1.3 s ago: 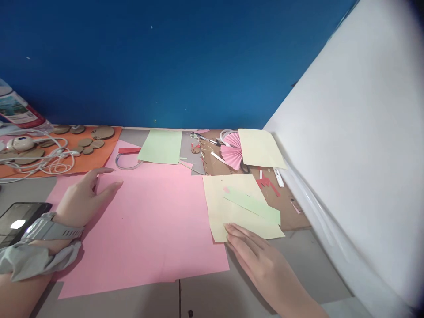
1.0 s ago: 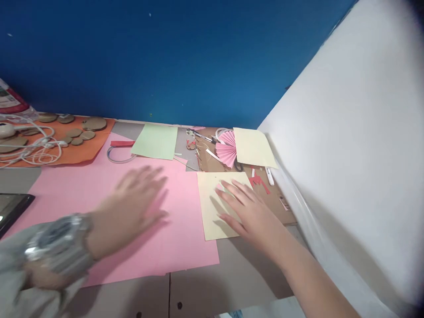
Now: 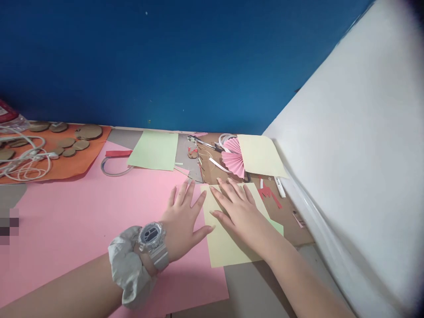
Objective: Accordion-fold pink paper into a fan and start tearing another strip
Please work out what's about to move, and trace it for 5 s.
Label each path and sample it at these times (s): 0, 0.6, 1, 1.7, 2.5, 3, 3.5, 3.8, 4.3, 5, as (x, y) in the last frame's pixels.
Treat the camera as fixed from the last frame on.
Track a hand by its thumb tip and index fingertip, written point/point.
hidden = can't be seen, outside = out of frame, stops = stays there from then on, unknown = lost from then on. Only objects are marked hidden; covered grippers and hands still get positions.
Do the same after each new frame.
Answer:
black and clear pen: (209, 145) (209, 145) (209, 145) (209, 145) (209, 145) (209, 145) (209, 145) (209, 145) (208, 143) (277, 226)
left hand: (213, 224)/(206, 191) (213, 222)/(205, 190) (213, 220)/(205, 189) (213, 220)/(205, 189) (214, 221)/(208, 188) (219, 238)/(210, 188) (219, 237)/(209, 189) (219, 237)/(212, 190) (219, 237)/(212, 192) (221, 249)/(211, 192)

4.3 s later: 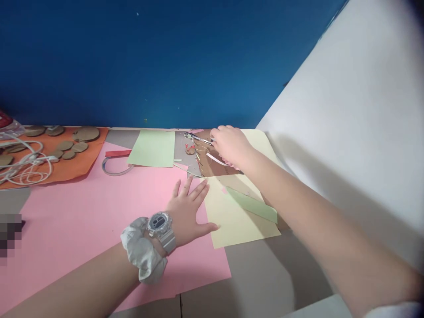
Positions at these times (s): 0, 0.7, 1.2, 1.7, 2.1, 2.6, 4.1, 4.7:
black and clear pen: (205, 140) (270, 206) (282, 236) (279, 240) (282, 243) (285, 237) (284, 243) (284, 243)
left hand: (220, 225)/(211, 185) (223, 235)/(210, 185) (222, 234)/(210, 185) unknown
right hand: (216, 142)/(214, 140) (255, 199)/(262, 219) (233, 231)/(243, 242) (230, 235)/(241, 244) (230, 235)/(241, 244) (234, 232)/(246, 243) (232, 234)/(244, 245) (232, 235)/(244, 245)

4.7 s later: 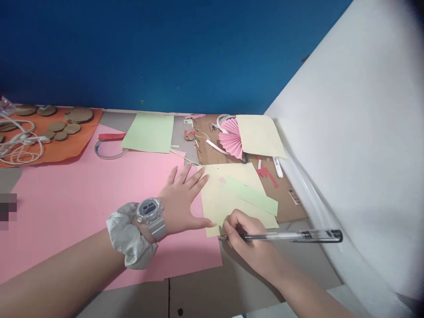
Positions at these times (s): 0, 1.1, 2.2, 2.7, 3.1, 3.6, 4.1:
pale yellow paper sheet: (235, 200) (235, 200) (229, 208) (222, 198) (200, 189) (216, 196) hidden
light green paper strip: (252, 196) (268, 182) (272, 186) (244, 172) (244, 172) (260, 186) (281, 204)
black and clear pen: (282, 237) (254, 231) (243, 212) (249, 199) (263, 206) (288, 219) hidden
right hand: (227, 225)/(238, 235) (231, 203)/(229, 195) (224, 188)/(225, 180) (242, 175)/(238, 169) (249, 174)/(244, 169) (248, 178)/(260, 181) unknown

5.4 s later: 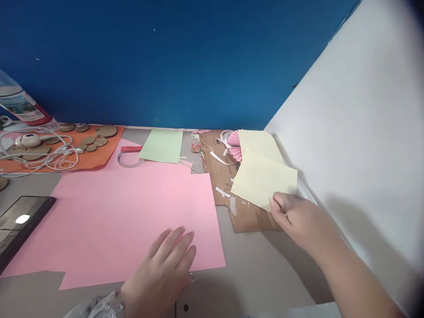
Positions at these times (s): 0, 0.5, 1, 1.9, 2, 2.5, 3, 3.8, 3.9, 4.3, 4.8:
large pink paper sheet: (146, 221) (146, 221) (146, 221) (146, 221) (146, 221) (149, 220) (146, 221) (148, 203) (149, 203) (156, 200) (184, 193)
left hand: (195, 270)/(193, 250) (190, 269)/(197, 253) (186, 246)/(194, 255) (199, 278)/(203, 246) (198, 273)/(203, 246) (200, 270)/(200, 237) (204, 256)/(205, 204) (203, 207)/(211, 187) (203, 207)/(211, 186) (208, 217)/(214, 179) (162, 169)/(154, 158)
right hand: (270, 204)/(276, 212) (228, 271)/(225, 242) (236, 249)/(228, 237) (237, 254)/(231, 225) (237, 248)/(230, 221) (222, 240)/(226, 257) (209, 237)/(211, 245) (210, 198)/(210, 202) (210, 198)/(210, 202) (217, 203)/(215, 204) (259, 165)/(253, 172)

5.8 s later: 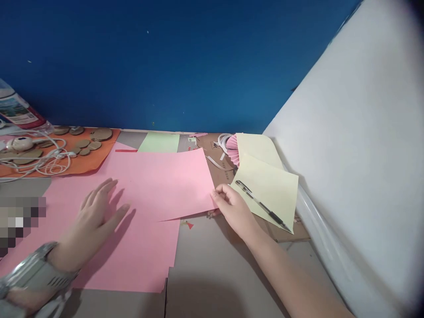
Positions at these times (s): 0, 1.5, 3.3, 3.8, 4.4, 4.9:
large pink paper sheet: (162, 184) (182, 185) (143, 224) (159, 243) (165, 260) (161, 260)
left hand: (125, 206)/(118, 181) (133, 217)/(148, 198) unknown
right hand: (212, 191)/(216, 200) (238, 176)/(228, 174) (223, 182)/(214, 181) (215, 200)/(209, 201) (220, 211)/(219, 220) (215, 203)/(211, 208)

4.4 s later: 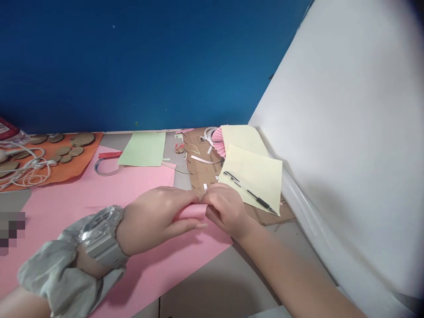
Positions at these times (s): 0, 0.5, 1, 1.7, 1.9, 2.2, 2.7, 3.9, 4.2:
large pink paper sheet: (156, 256) (151, 257) (152, 261) (153, 255) (154, 256) (163, 252) (177, 241) stops
left hand: (205, 222)/(199, 209) (188, 208)/(188, 199) (184, 246)/(191, 219) (185, 214)/(176, 215) (177, 212)/(167, 217) (189, 201)/(177, 212) (188, 204)/(172, 218) (184, 208)/(172, 220) (183, 207)/(172, 221)
right hand: (205, 202)/(204, 211) (201, 195)/(198, 201) (207, 200)/(204, 200) (199, 187)/(214, 195) (196, 194)/(212, 201) (199, 192)/(200, 200) (203, 196)/(198, 197) stops

